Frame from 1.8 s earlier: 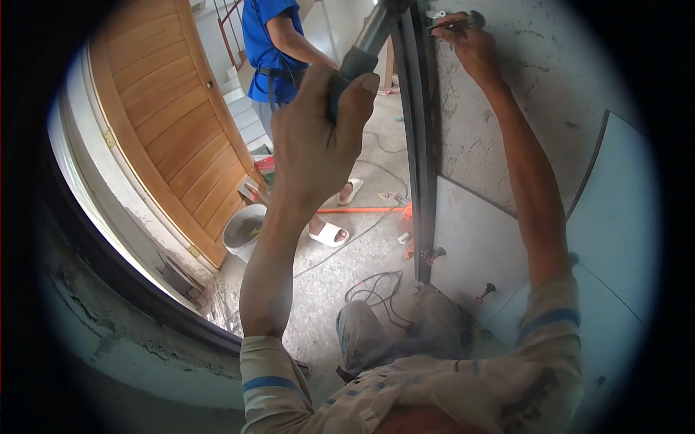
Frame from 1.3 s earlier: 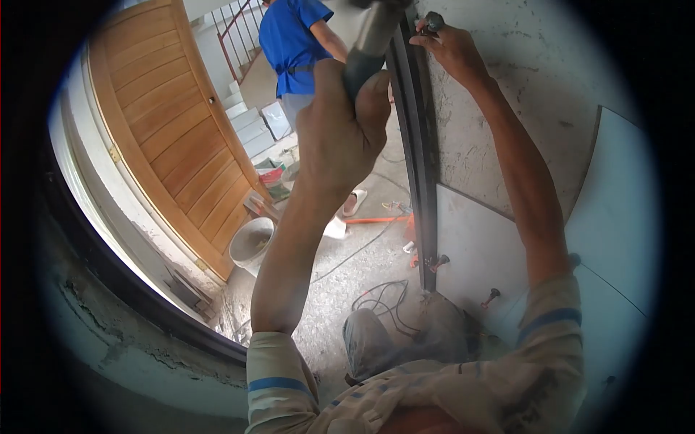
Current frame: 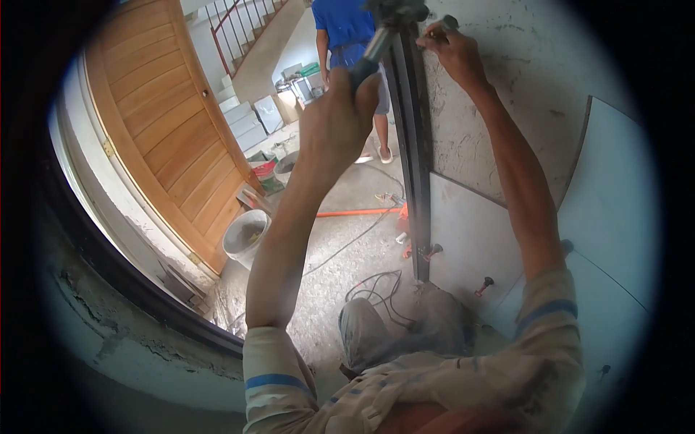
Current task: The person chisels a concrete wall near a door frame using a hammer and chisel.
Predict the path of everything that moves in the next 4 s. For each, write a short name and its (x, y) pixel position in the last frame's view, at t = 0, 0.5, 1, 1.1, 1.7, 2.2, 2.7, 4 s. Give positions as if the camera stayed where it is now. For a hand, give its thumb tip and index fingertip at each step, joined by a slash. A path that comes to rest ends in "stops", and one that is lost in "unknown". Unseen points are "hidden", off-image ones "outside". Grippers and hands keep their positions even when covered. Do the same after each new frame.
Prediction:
steel claw hammer with black grip: (375, 51) (410, 64) (405, 61) (375, 64) (418, 100) (426, 137) (450, 161) (456, 138)
steel chisel: (437, 31) (450, 47) (442, 46) (450, 48) (443, 55) (436, 61) (433, 64) (446, 66)
left hand: (374, 83)/(351, 90) (415, 95)/(391, 80) (397, 88)/(373, 90) (382, 93)/(359, 101) (409, 130)/(383, 125) (417, 165)/(393, 158) (434, 175)/(398, 155) (445, 149)/(421, 135)
right hand: (421, 44)/(429, 35) (426, 58)/(436, 49) (426, 54)/(431, 46) (428, 56)/(433, 50) (432, 63)/(437, 56) (420, 68)/(426, 57) (415, 69)/(422, 58) (431, 69)/(432, 60)

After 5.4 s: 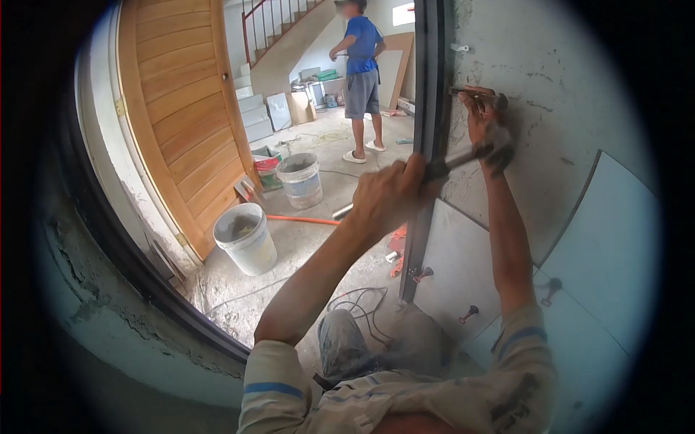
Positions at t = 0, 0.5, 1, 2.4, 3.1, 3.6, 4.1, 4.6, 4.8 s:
steel claw hammer with black grip: (448, 165) (451, 190) (456, 168) (455, 171) (497, 218) (480, 211) (467, 187) (460, 203) (482, 211)
steel chisel: (479, 95) (463, 91) (466, 93) (464, 93) (474, 104) (478, 111) (471, 120) (478, 97) (477, 99)
left hand: (439, 182)/(411, 172) (434, 201)/(408, 194) (450, 179)/(422, 171) (465, 178)/(437, 164) (479, 226)/(457, 217) (465, 223)/(442, 209) (468, 215)/(440, 199) (445, 223)/(417, 213) (459, 230)/(434, 212)
right hand: (464, 93)/(467, 90) (447, 92)/(456, 87) (451, 96)/(456, 92) (455, 95)/(457, 90) (462, 103)/(467, 99) (461, 109)/(466, 104) (454, 121)/(461, 113) (463, 97)/(469, 93) (460, 98)/(468, 93)

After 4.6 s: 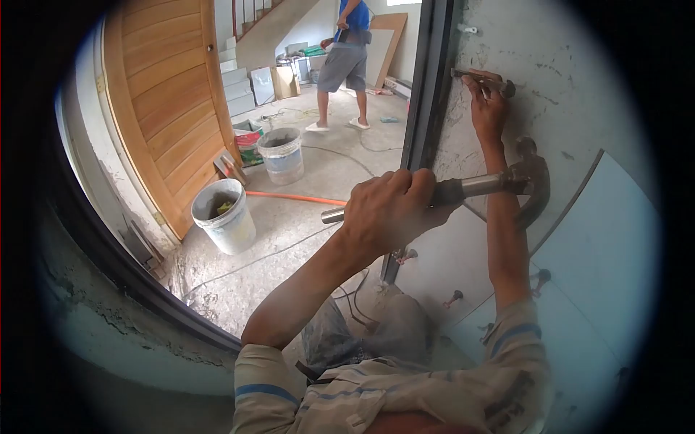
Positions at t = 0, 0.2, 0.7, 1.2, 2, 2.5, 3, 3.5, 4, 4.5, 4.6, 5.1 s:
steel claw hammer with black grip: (465, 188) (492, 198) (434, 199) (414, 207) (490, 168) (451, 109) (488, 154) (458, 159) (486, 196) (456, 123) (460, 145) (494, 186)
left hand: (448, 207)/(418, 195) (466, 216)/(440, 195) (423, 216)/(400, 202) (404, 226)/(381, 217) (461, 169)/(437, 145) (440, 136)/(411, 123) (463, 176)/(431, 154) (444, 176)/(415, 165) (462, 198)/(429, 177) (443, 144)/(419, 138) (443, 163)/(420, 154) (466, 181)/(435, 166)
right hand: (468, 78)/(473, 74) (464, 79)/(472, 75) (466, 80)/(476, 78) (462, 77)/(471, 75) (453, 74)/(461, 71) (454, 73)/(462, 69) (463, 63)/(471, 62) (461, 69)/(468, 68) (453, 77)/(462, 73) (457, 76)/(465, 73) (461, 78)/(470, 75) (459, 71)/(467, 68)

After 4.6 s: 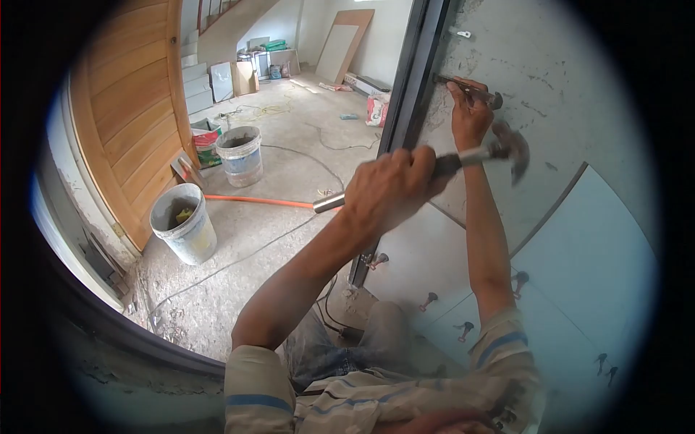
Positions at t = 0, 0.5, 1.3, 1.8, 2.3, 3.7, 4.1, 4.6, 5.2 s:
steel claw hammer with black grip: (458, 161) (505, 214) (490, 189) (487, 156) (486, 128) (525, 144) (524, 101) (517, 139) (541, 150)
steel chisel: (469, 90) (472, 84) (476, 83) (474, 81) (479, 74) (490, 48) (488, 45) (486, 45) (480, 42)
left hand: (438, 179)/(415, 170) (475, 207)/(444, 190) (461, 208)/(438, 190) (467, 178)/(445, 161) (469, 152)/(444, 135) (491, 163)/(471, 143) (496, 122)/(476, 105) (492, 160)/(466, 139) (504, 145)/(478, 125)
right hand: (453, 86)/(461, 82) (453, 78)/(460, 75) (460, 77)/(465, 76) (454, 75)/(461, 76) (461, 63)/(466, 65) (474, 40)/(480, 39) (470, 36)/(477, 36) (469, 39)/(475, 38) (462, 36)/(468, 36)

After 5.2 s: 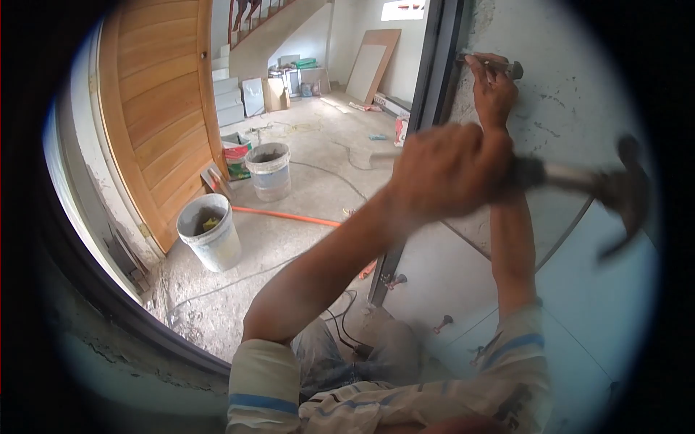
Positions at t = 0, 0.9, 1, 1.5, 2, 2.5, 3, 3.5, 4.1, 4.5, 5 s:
steel claw hammer with black grip: (541, 173) (494, 164) (517, 163) (541, 134) (486, 179) (477, 92) (420, 105) (326, 239) (348, 56) (439, 50) (391, 70)
steel chisel: (490, 64) (495, 59) (495, 59) (489, 56) (504, 62) (484, 53) (512, 58) (495, 45) (485, 40) (486, 38) (488, 36)
left hand: (505, 169)/(477, 151) (473, 192)/(443, 170) (490, 190)/(459, 166) (502, 150)/(469, 124) (467, 199)/(437, 177) (467, 120)/(437, 112) (412, 129)/(394, 133) (332, 250)/(327, 261) (379, 85)/(383, 96) (458, 83)/(428, 85) (393, 97)/(375, 109)
right hand: (472, 58)/(478, 58) (475, 52)/(481, 53) (476, 50)/(481, 51) (470, 51)/(479, 52) (488, 55)/(492, 54) (462, 53)/(465, 48) (485, 55)/(494, 56) (479, 47)/(488, 45) (470, 44)/(485, 40) (474, 45)/(484, 45) (469, 38)/(482, 33)

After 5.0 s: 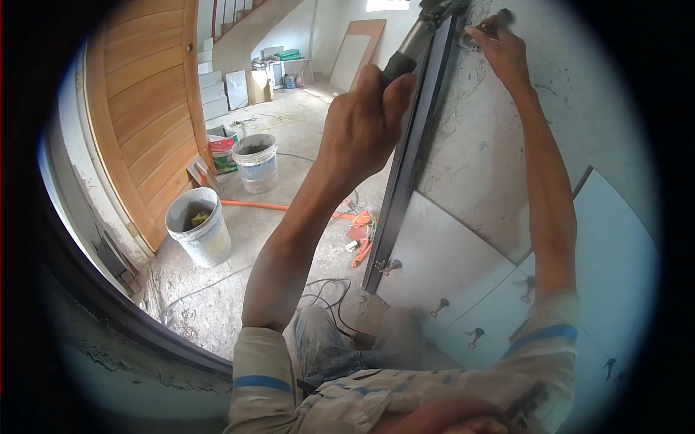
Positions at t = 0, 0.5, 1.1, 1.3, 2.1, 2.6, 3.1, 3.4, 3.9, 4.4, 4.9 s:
steel claw hammer with black grip: (405, 55) (283, 22) (394, 51) (285, 185) (307, 272) (340, 306) (344, 313) (349, 314) (341, 330) (337, 329) (309, 107)
steel chisel: (486, 28) (456, 20) (481, 29) (526, 44) (495, 47) (486, 42) (482, 38) (485, 38) (480, 84) (513, 44) (380, 120)
left hand: (408, 80)/(387, 92) (338, 48)/(359, 46) (391, 77)/(380, 82) (285, 194)/(296, 213) (308, 274)/(316, 294) (344, 311)/(345, 328) (347, 317)/(349, 330) (352, 319)/(352, 330) (344, 336)/(346, 348) (348, 339)/(350, 353) (349, 120)/(346, 142)
right hand: (469, 30)/(480, 26) (452, 28)/(457, 16) (459, 31)/(470, 28) (503, 36)/(514, 42) (484, 49)/(491, 61) (472, 45)/(489, 51) (482, 45)/(493, 40) (483, 46)/(492, 39) (470, 69)/(473, 74) (502, 44)/(511, 44) (392, 140)/(369, 112)

